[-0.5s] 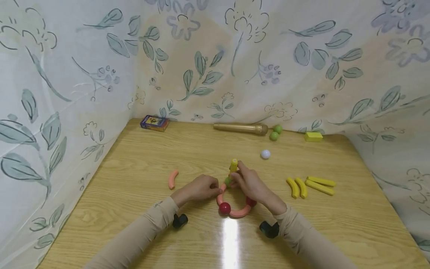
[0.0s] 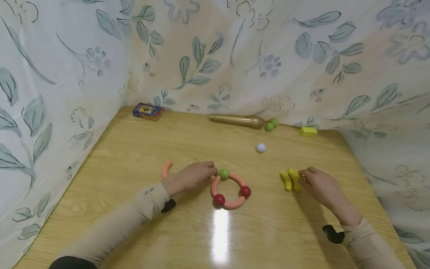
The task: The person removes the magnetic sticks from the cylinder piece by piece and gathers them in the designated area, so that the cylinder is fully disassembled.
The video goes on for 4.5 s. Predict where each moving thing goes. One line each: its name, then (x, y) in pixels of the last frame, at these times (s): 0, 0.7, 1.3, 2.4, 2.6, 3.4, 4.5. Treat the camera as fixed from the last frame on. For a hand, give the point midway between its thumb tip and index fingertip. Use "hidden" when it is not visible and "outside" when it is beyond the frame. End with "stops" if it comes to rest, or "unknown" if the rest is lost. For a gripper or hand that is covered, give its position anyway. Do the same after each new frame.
green magnetic ball: (224, 174) (224, 174) (224, 174) (226, 175) (223, 174) (238, 181) hidden
red magnetic ball: (219, 200) (219, 200) (223, 202) (218, 201) (220, 201) hidden (224, 157)
red magnetic ball: (245, 191) (245, 191) hidden (249, 188) (248, 185) hidden (247, 214)
curved pink magnetic stick: (214, 185) (214, 185) hidden (216, 190) (216, 192) (225, 180) (233, 179)
curved pink magnetic stick: (237, 179) (237, 179) (237, 179) (240, 177) (237, 175) (245, 188) (254, 207)
curved pink magnetic stick: (234, 204) (234, 204) (229, 205) (242, 202) (243, 199) (229, 213) (228, 212)
right hand: (299, 178) (293, 186) (234, 207) (249, 188) (248, 186) (246, 204) (240, 189)

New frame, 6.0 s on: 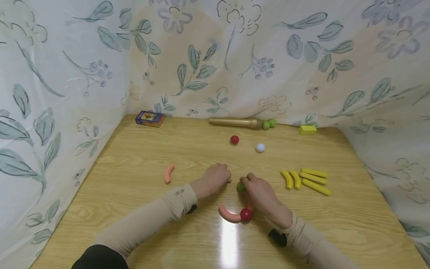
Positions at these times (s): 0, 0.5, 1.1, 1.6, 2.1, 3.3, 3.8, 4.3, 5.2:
green magnetic ball: (241, 187) (246, 186) (238, 184) (232, 190) (230, 168) (256, 134) stops
red magnetic ball: (246, 215) (247, 214) (251, 213) (249, 188) hidden (242, 186) (246, 184) (245, 185) hidden
curved pink magnetic stick: (229, 180) (204, 176) (174, 171) stops
curved pink magnetic stick: (252, 207) (252, 204) (248, 193) (240, 189) (240, 190) (235, 192) hidden hidden (185, 171)
curved pink magnetic stick: (228, 216) (231, 215) (236, 219) (260, 215) (262, 215) hidden hidden (255, 189) (250, 189)
left hand: (227, 180) (180, 170) (208, 176) (232, 198) (227, 169) (234, 193) unknown
right hand: (244, 188) (245, 187) (251, 196) (248, 189) (247, 193) (244, 185) (247, 185) (254, 187) (255, 189)

